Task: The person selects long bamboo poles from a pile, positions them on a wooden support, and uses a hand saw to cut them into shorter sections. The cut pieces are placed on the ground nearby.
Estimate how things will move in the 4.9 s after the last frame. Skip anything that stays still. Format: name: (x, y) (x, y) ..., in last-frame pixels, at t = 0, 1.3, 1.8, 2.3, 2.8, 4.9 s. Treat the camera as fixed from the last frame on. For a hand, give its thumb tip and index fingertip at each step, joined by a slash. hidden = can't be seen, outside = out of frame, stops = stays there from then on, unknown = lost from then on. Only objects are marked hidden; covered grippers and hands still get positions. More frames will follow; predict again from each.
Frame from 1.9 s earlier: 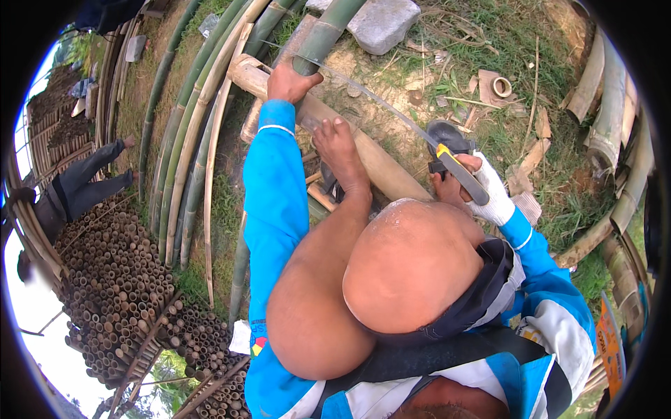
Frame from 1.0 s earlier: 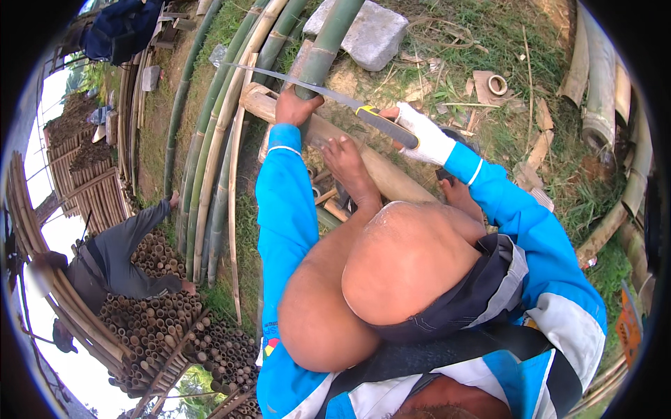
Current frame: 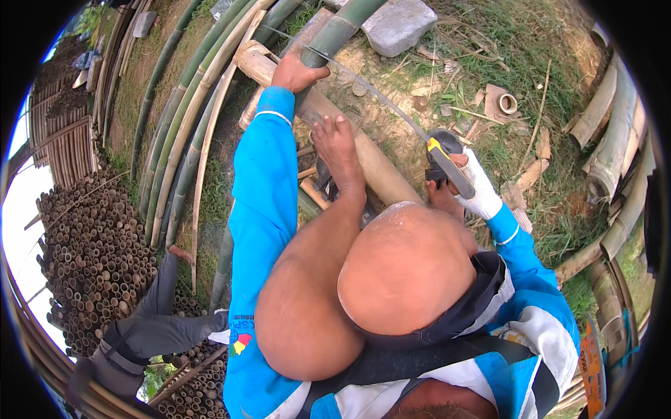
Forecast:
hand saw with yellow and black handle: (404, 117) (371, 105) (367, 98) (384, 113) (387, 115) (412, 126)
green bamboo pole section: (225, 257) (239, 222) (238, 220) (231, 228) (252, 196) (246, 228)
left hand: (326, 73)/(313, 69) (338, 77)/(316, 61) (339, 77)/(317, 59) (336, 79)/(330, 72) (347, 90)/(332, 78) (348, 90)/(322, 70)
right hand: (440, 174)/(438, 155) (411, 173)/(407, 137) (410, 168)/(408, 138) (410, 181)/(413, 149) (418, 173)/(417, 141) (448, 190)/(450, 164)

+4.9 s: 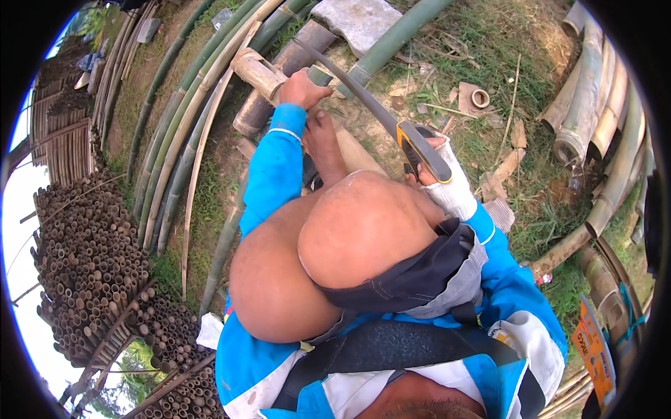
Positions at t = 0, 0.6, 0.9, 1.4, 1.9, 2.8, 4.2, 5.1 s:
hand saw with yellow and black handle: (383, 113) (476, 106) (481, 100) (474, 83) (474, 83) (474, 83) (477, 103) (480, 105)
green bamboo pole section: (235, 218) (242, 202) (248, 186) (253, 177) (253, 177) (255, 167) (261, 168) (247, 185)
left hand: (330, 91)/(307, 74) (331, 89)/(311, 71) (332, 88)/(312, 76) (336, 90)/(315, 77) (336, 88)/(314, 76) (332, 89)/(307, 69) (326, 118)/(306, 115) (319, 100)/(297, 86)
right hand: (420, 169)/(419, 144) (478, 168)/(477, 161) (451, 163)/(455, 146) (345, 86)/(338, 70) (349, 86)/(341, 72) (354, 82)/(344, 72) (461, 150)/(475, 136) (467, 183)/(473, 159)

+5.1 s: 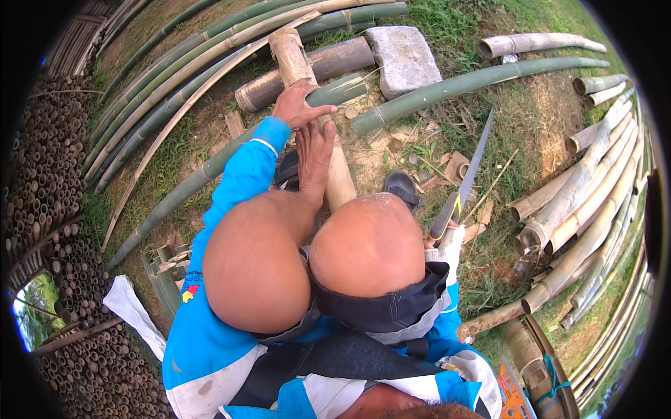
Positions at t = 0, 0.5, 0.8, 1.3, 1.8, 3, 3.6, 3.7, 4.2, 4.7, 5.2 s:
hand saw with yellow and black handle: (469, 180) (454, 153) (395, 150) (379, 162) (380, 170) (377, 168) (372, 162) (370, 152) (370, 147) (475, 164) (462, 179)
green bamboo pole section: (225, 159) (209, 173) (209, 171) (209, 173) (207, 175) (206, 174) (197, 183) (201, 178) (205, 176) (210, 170) (237, 153)
left hand: (335, 112)/(319, 89) (332, 97)/(325, 94) (333, 95)/(328, 94) (331, 95)/(326, 98) (330, 95)/(326, 98) (311, 109)/(320, 100) (315, 93)/(314, 96) (315, 93)/(313, 94) (316, 94)/(313, 99) (338, 106)/(322, 92) (333, 120)/(340, 110)
right hand: (427, 240)/(440, 222) (445, 272)/(460, 235) (444, 227)/(432, 219) (434, 224)/(421, 229) (415, 251)/(412, 231) (402, 260)/(406, 223) (397, 248)/(400, 217) (396, 244)/(398, 213) (400, 231)/(402, 207) (435, 228)/(452, 213) (416, 195)/(430, 185)

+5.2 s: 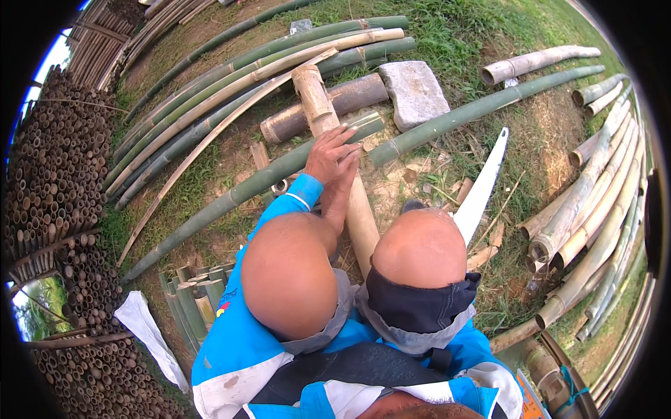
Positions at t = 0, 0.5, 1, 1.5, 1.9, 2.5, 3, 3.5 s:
green bamboo pole section: (262, 180) (237, 196) (240, 205) (228, 157) (243, 88) (294, 29) (279, 25) (302, 31)
left hand: (350, 152)/(356, 144) (217, 203)/(217, 219) (214, 206)/(223, 205) (206, 149)/(216, 145) (208, 95)/(212, 95) (277, 47)/(280, 22) (272, 30)/(268, 20) (362, 97)/(360, 88)
right hand: (428, 223)/(441, 213) (373, 114)/(377, 105) (444, 106)/(437, 104) (508, 117)/(497, 109) (497, 60)/(490, 59) (486, 26)/(469, 17) (460, 79)/(447, 79) (475, 120)/(477, 124)

